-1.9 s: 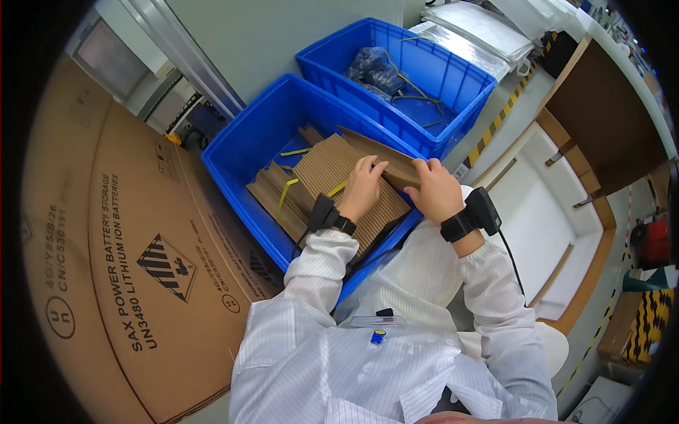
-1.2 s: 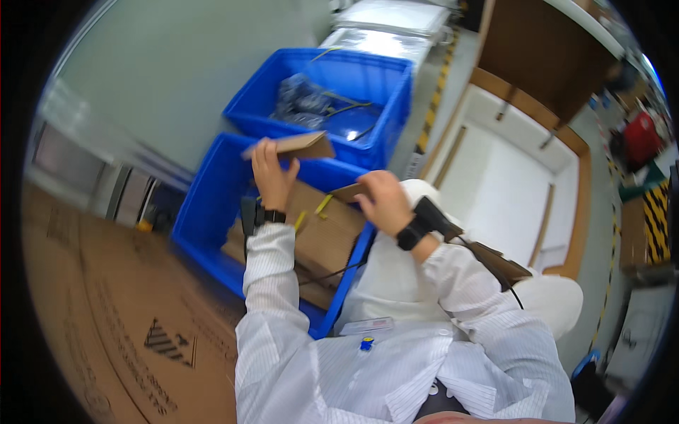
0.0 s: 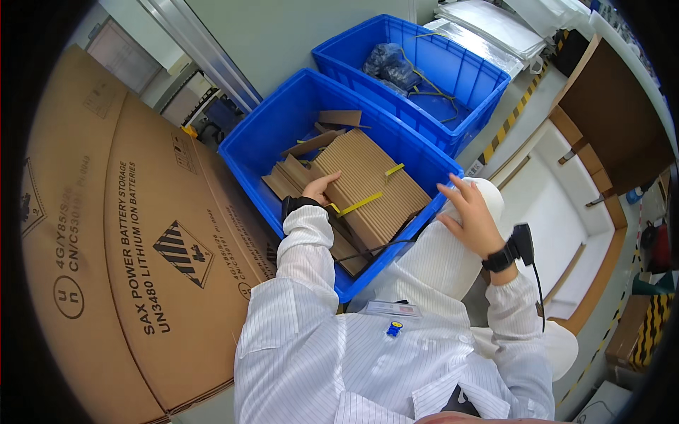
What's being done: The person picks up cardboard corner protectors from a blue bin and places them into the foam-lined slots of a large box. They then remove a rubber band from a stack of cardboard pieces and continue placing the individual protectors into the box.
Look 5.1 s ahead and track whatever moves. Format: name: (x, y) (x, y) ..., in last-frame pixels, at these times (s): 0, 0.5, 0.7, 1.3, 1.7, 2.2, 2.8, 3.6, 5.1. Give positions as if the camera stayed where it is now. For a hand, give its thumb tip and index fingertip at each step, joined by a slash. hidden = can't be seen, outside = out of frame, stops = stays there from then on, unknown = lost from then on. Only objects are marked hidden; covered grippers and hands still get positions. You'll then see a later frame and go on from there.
stack of cardboard corner protectors: (342, 210) (332, 199) (318, 181) (425, 161) (528, 210) (553, 249) (554, 253) (560, 256) (544, 246)
brown cardboard corner protector: hidden hidden hidden hidden (331, 180) (337, 159) (579, 182) (536, 206) (536, 206)
left hand: (340, 171)/(336, 176) (323, 164)/(321, 166) (314, 143)/(307, 139) (446, 98)/(439, 96) (355, 162)/(331, 155) (343, 154)/(341, 151) (587, 170)/(583, 186) (552, 222)/(539, 212) (520, 283)/(524, 281)
right hand: (445, 216)/(445, 186) (490, 260)/(490, 243) (497, 260)/(497, 244) (433, 245)/(455, 178) (532, 251)/(543, 220) (551, 255)/(552, 249) (554, 255)/(551, 250) (555, 260)/(557, 258) (550, 331)/(554, 326)

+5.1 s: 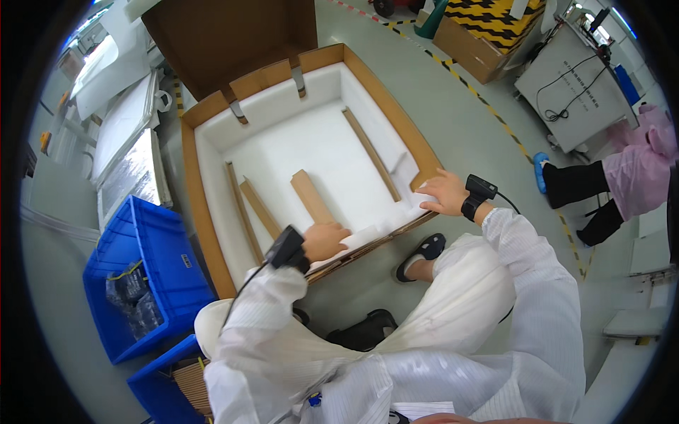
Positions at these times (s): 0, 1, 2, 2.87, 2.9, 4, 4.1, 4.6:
large foam-lined cardboard box: (306, 175) (284, 172) (312, 155) (306, 188) (323, 183) (329, 179) (330, 181) (327, 169)
brown cardboard corner protector: (263, 212) (263, 212) (263, 212) (316, 219) (341, 210) hidden hidden hidden
left hand: (344, 247)/(346, 236) (250, 269)/(240, 271) (315, 266)/(310, 261) (359, 286)/(353, 276) (364, 283)/(358, 273) (361, 262)/(358, 253) (363, 258)/(360, 244) (297, 239)/(272, 244)
right hand: (421, 206)/(419, 193) (426, 179)/(416, 195) (403, 167)/(408, 166) (333, 227)/(346, 215) (346, 227)/(358, 212) (385, 298)/(391, 275) (370, 301)/(375, 272) (371, 289)/(369, 271)

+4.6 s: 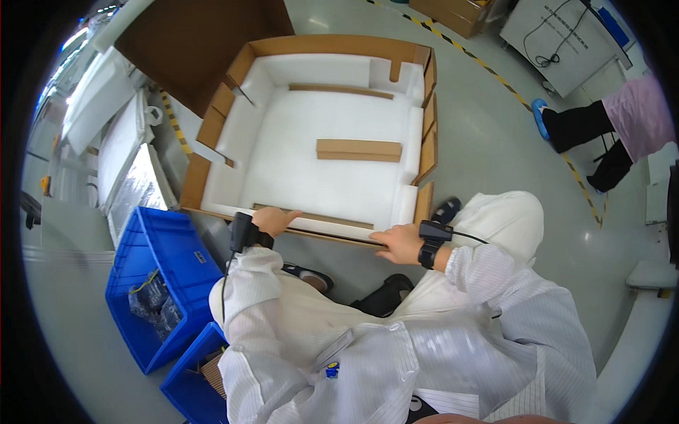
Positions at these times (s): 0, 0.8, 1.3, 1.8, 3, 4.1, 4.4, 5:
large foam-lined cardboard box: (318, 140) (336, 143) (333, 137) (305, 144) (318, 153) (320, 144) stops
left hand: (300, 213)/(278, 223) (252, 212)/(263, 202) (258, 211)/(259, 209) (320, 244)/(308, 232) (379, 230)/(379, 223) (359, 217)/(353, 199) (310, 215)/(302, 202) (293, 222)/(273, 226)
right hand: (381, 252)/(375, 234) (431, 155)/(429, 159) (434, 143)/(432, 145) (345, 75)/(363, 55) (378, 166)/(378, 147) (379, 277)/(365, 237) (371, 267)/(358, 228) (390, 261)/(375, 235)

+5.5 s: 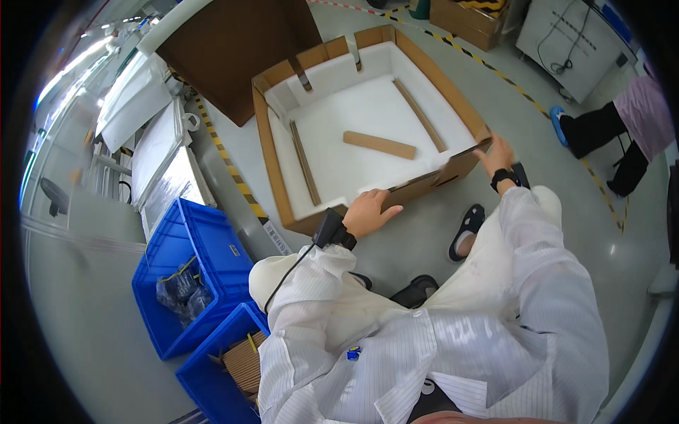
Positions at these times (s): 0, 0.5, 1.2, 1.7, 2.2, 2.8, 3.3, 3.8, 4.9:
large foam-lined cardboard box: (366, 132) (377, 137) (357, 152) (355, 152) (364, 163) (367, 159) (357, 137) stops
brown cardboard corner protector: (379, 145) (379, 145) (379, 145) (374, 162) (368, 135) (413, 236) hidden hidden hidden
left hand: (400, 211)/(386, 190) (360, 251)/(341, 240) (407, 252)/(400, 232) (402, 257)/(397, 237) (389, 239)/(384, 235) (394, 238)/(391, 227) (394, 197)/(384, 181) (411, 233)/(406, 215) (392, 133)/(387, 128)
right hand: (474, 150)/(491, 132) (465, 133)/(461, 149) (404, 114)/(417, 105) (397, 158)/(412, 162) (379, 129)/(391, 123) (427, 250)/(431, 230) (387, 281)/(382, 244) (393, 268)/(390, 245) (346, 179)/(341, 170)

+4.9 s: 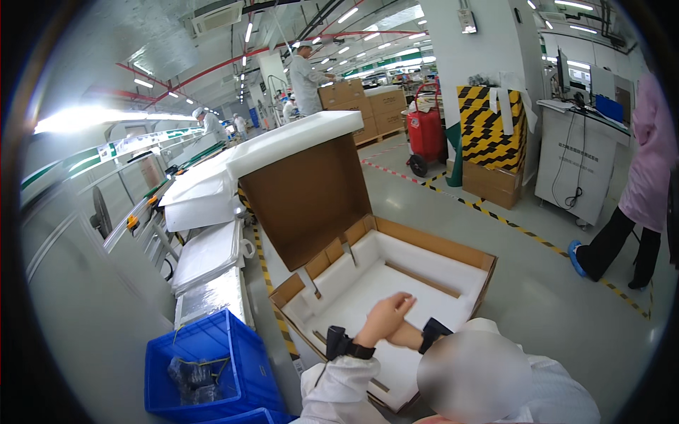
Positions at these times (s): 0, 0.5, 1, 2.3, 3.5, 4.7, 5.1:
left hand: (412, 303)/(409, 299) (403, 301)/(405, 293) (383, 296)/(390, 297) (383, 297)/(393, 291) (409, 308)/(406, 295) (360, 297)/(365, 296) (365, 299)/(367, 302)
right hand: (371, 337)/(368, 329) (383, 299)/(375, 303) (384, 298)/(372, 306) (379, 296)/(364, 305) (407, 300)/(390, 310) (367, 299)/(371, 309) (371, 304)/(365, 312)

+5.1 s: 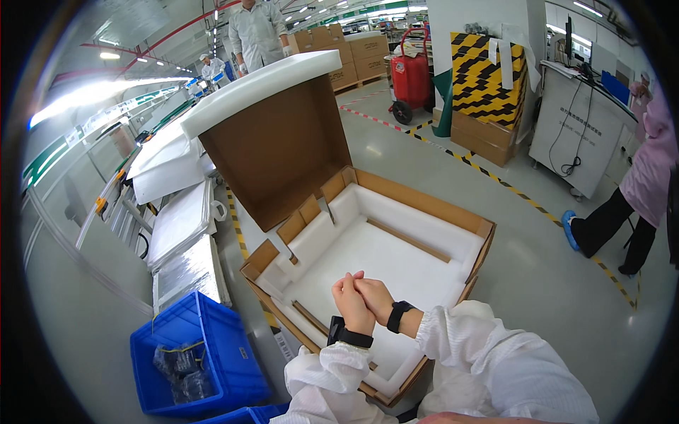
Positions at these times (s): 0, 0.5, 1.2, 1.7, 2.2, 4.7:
left hand: (348, 275)/(350, 278) (347, 275)/(350, 277) (349, 272)/(355, 275) (357, 265)/(365, 269) (358, 269)/(364, 275) (364, 270)/(369, 275)
right hand: (355, 281)/(348, 290) (356, 282)/(348, 291) (359, 274)/(351, 289) (368, 266)/(369, 287) (369, 269)/(375, 291) (373, 272)/(376, 294)

